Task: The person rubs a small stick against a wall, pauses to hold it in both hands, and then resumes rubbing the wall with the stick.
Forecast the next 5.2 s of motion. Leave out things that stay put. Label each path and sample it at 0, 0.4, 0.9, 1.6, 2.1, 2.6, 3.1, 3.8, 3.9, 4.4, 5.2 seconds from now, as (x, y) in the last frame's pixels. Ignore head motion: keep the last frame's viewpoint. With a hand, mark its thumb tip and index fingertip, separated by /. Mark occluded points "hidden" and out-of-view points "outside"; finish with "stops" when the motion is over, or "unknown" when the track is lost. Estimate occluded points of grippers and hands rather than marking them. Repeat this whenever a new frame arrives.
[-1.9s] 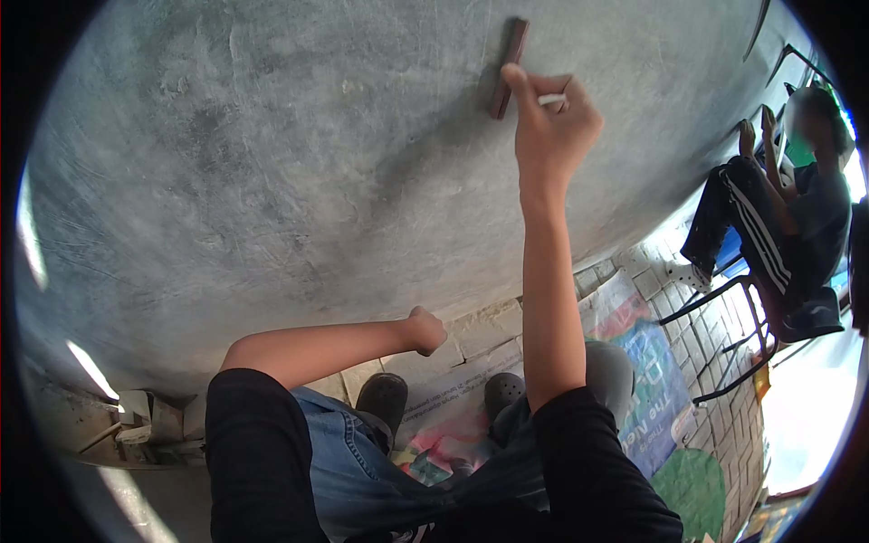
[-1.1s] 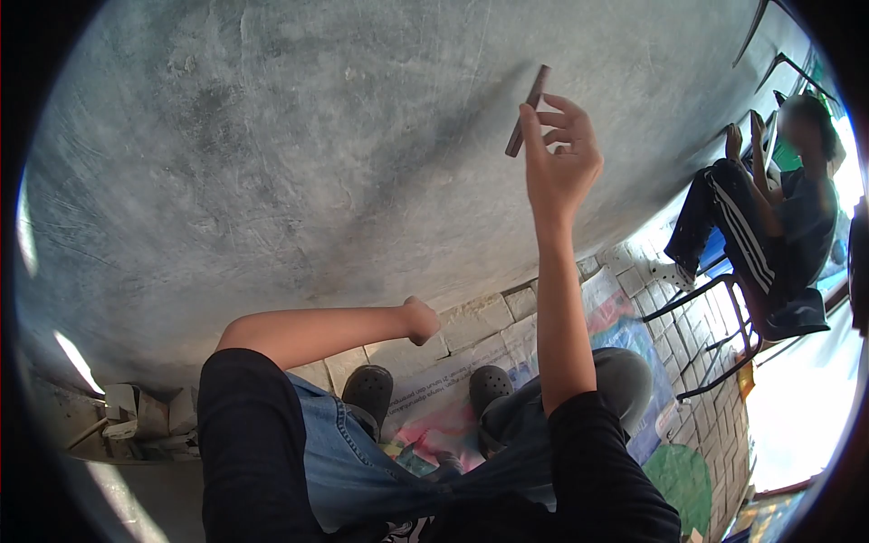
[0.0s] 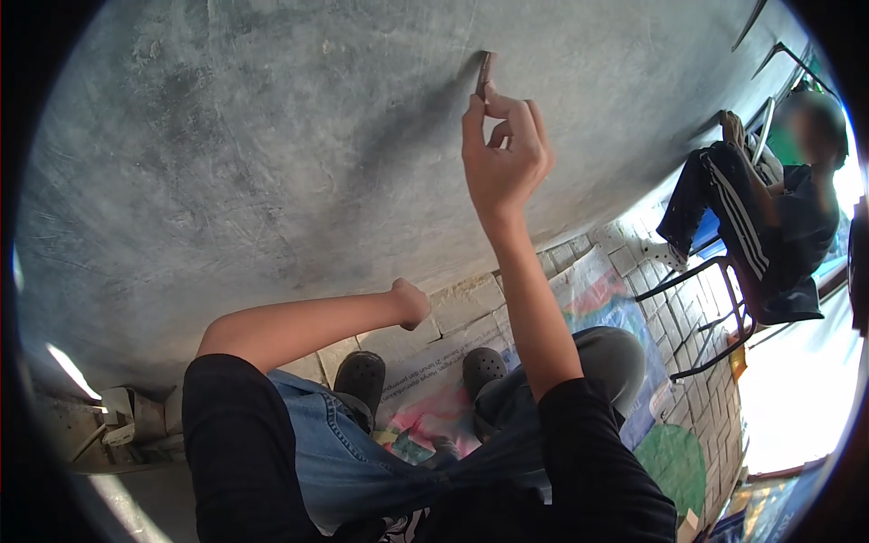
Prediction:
small brown stick: (482, 90) (519, 92) (594, 127) (538, 115) (528, 114) (497, 110) (462, 118) (438, 132) (470, 124) (554, 133) (573, 127)
left hand: (403, 320)/(407, 317) (405, 322)/(408, 315) (416, 323)/(420, 318) (415, 332)/(418, 321) (420, 332)/(426, 327) (417, 334)/(424, 329) (416, 331)/(423, 326) (417, 325)/(418, 323) (411, 328)/(413, 324) (409, 329)/(412, 324) (417, 321)/(418, 315)
right hand: (483, 100)/(487, 102) (518, 94)/(531, 88) (600, 126)/(604, 123) (542, 125)/(538, 115) (540, 127)/(534, 114) (505, 115)/(501, 107) (486, 123)/(476, 112) (454, 141)/(440, 132) (484, 130)/(474, 120) (558, 145)/(559, 138) (574, 134)/(572, 130)

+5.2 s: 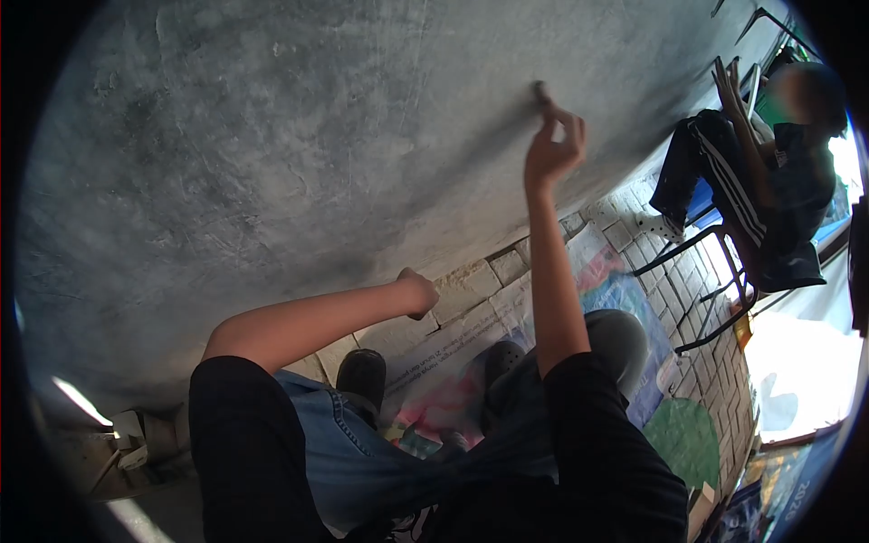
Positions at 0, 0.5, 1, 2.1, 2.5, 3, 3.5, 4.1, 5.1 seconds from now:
small brown stick: (550, 105) (556, 99) (549, 97) (542, 105) (550, 101) (501, 99) (553, 100) (521, 101) (510, 105)
left hand: (410, 314)/(412, 308) (409, 308)/(416, 302) (407, 304)/(408, 290) (413, 329)/(415, 311) (413, 323)/(415, 306) (399, 327)/(401, 312) (410, 330)/(416, 314) (398, 333)/(407, 321) (397, 333)/(401, 319)
right hand: (552, 111)/(549, 107) (549, 102)/(550, 97) (545, 104)/(545, 98) (528, 112)/(523, 104) (539, 106)/(535, 99) (515, 108)/(514, 102) (553, 108)/(555, 102) (528, 107)/(523, 101) (515, 114)/(509, 106)

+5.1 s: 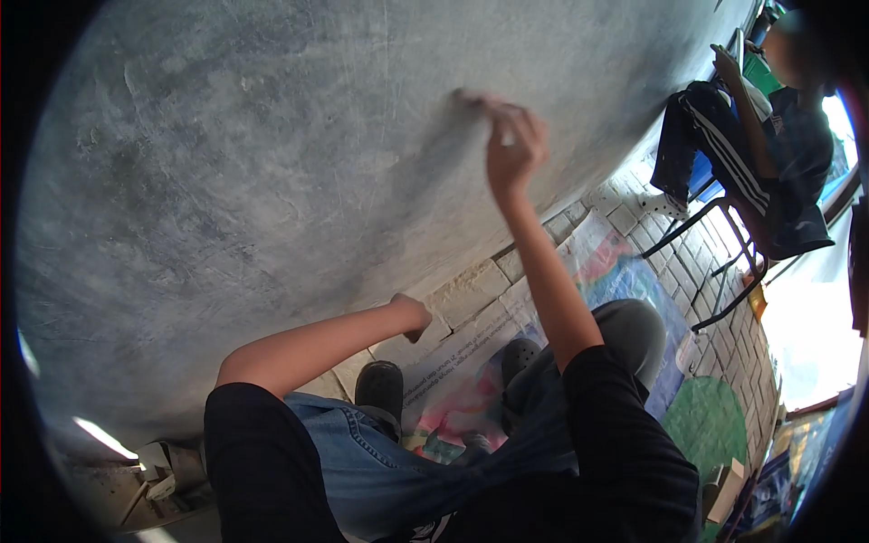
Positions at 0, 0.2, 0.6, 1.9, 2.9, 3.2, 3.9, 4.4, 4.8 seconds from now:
small brown stick: (492, 103) (542, 101) (508, 96) (521, 107) (424, 144) (514, 114) (460, 120) (478, 97) (403, 131)
left hand: (408, 343)/(411, 328) (421, 329)/(423, 315) (414, 330)/(414, 321) (407, 333)/(408, 325) (408, 330)/(409, 321) (405, 332)/(409, 324) (420, 322)/(422, 313) (423, 315)/(426, 306) (416, 323)/(416, 313)
right hand: (499, 112)/(491, 105) (529, 110)/(522, 100) (514, 103)/(505, 97) (530, 119)/(527, 108) (450, 141)/(441, 136) (512, 117)/(512, 110) (481, 127)/(465, 120) (492, 99)/(482, 99) (448, 123)/(432, 124)

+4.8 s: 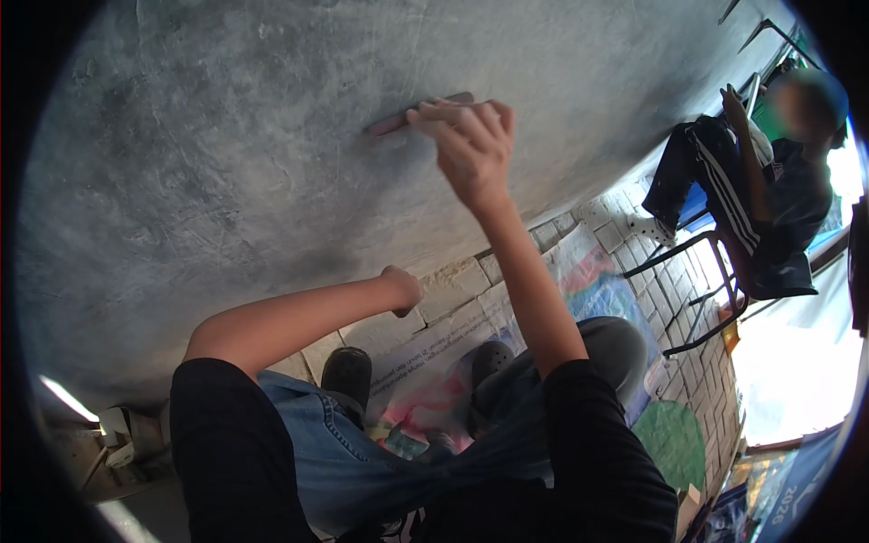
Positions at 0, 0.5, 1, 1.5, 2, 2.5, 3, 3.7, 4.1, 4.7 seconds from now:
small brown stick: (420, 114) (481, 90) (532, 92) (563, 104) (547, 116) (528, 111) (484, 97) (429, 127) (489, 102) (420, 153)
left hand: (395, 314)/(397, 303) (412, 296)/(430, 271) (403, 295)/(425, 295) (403, 308)/(425, 310) (397, 308)/(413, 311) (391, 312)/(403, 314) (376, 325)/(388, 320) (390, 316)/(398, 310) (389, 337)/(399, 325) (392, 329)/(400, 317)
right hand: (467, 114)/(451, 112) (501, 100)/(486, 91) (539, 97)/(534, 89) (561, 107)/(559, 104) (542, 125)/(551, 114) (528, 121)/(530, 110) (487, 114)/(484, 104) (452, 133)/(436, 124) (499, 116)/(496, 108) (450, 155)/(433, 148)

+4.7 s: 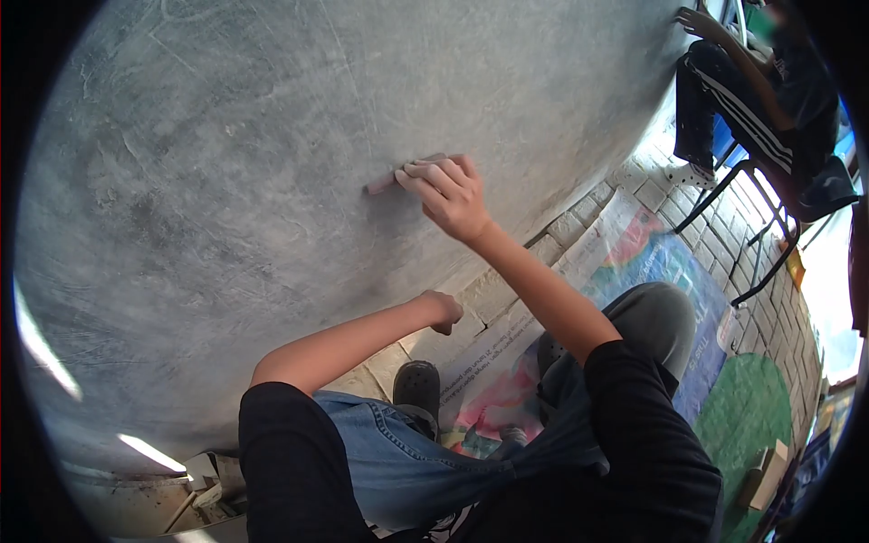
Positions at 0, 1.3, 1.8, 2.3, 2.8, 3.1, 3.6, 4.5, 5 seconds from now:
small brown stick: (406, 174) (537, 102) (468, 107) (489, 105) (553, 106) (546, 87) (557, 108) (558, 93) (471, 63)
left hand: (442, 336)/(450, 323) (431, 336)/(441, 323) (433, 334)/(443, 325) (430, 336)/(436, 324) (436, 328)/(444, 317) (431, 329)/(440, 319) (439, 317)/(449, 304) (434, 309)/(441, 297) (424, 323)/(429, 312)
right hand: (434, 167)/(415, 166) (543, 112)/(542, 105) (482, 117)/(477, 111) (497, 109)/(493, 105) (554, 105)/(553, 101) (552, 91)/(547, 88) (557, 110)/(555, 99) (556, 94)/(547, 88) (476, 66)/(466, 65)

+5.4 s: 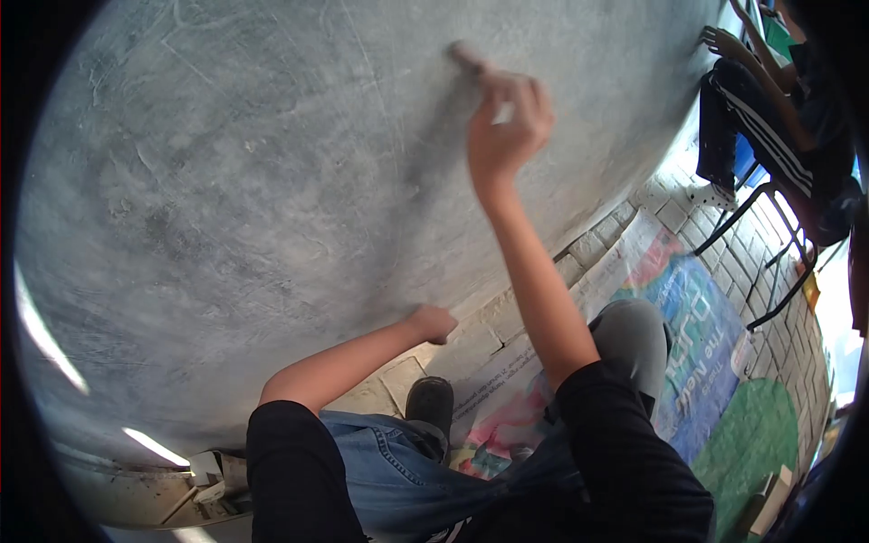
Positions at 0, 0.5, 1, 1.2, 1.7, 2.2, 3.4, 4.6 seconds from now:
small brown stick: (483, 72) (359, 144) (480, 127) (563, 140) (558, 159) (512, 139) (550, 139) (571, 149)
left hand: (439, 342)/(446, 330) (439, 349)/(445, 339) (442, 353)/(449, 340) (451, 336)/(457, 320) (450, 344)/(458, 330) (447, 346)/(454, 333) (454, 346)/(464, 334) (464, 335)/(471, 320)
right hand: (493, 83)/(482, 73) (400, 124)/(368, 125) (497, 132)/(490, 135) (566, 141)/(566, 138) (561, 160)/(561, 155) (531, 152)/(530, 148) (560, 147)/(557, 141) (569, 150)/(570, 144)

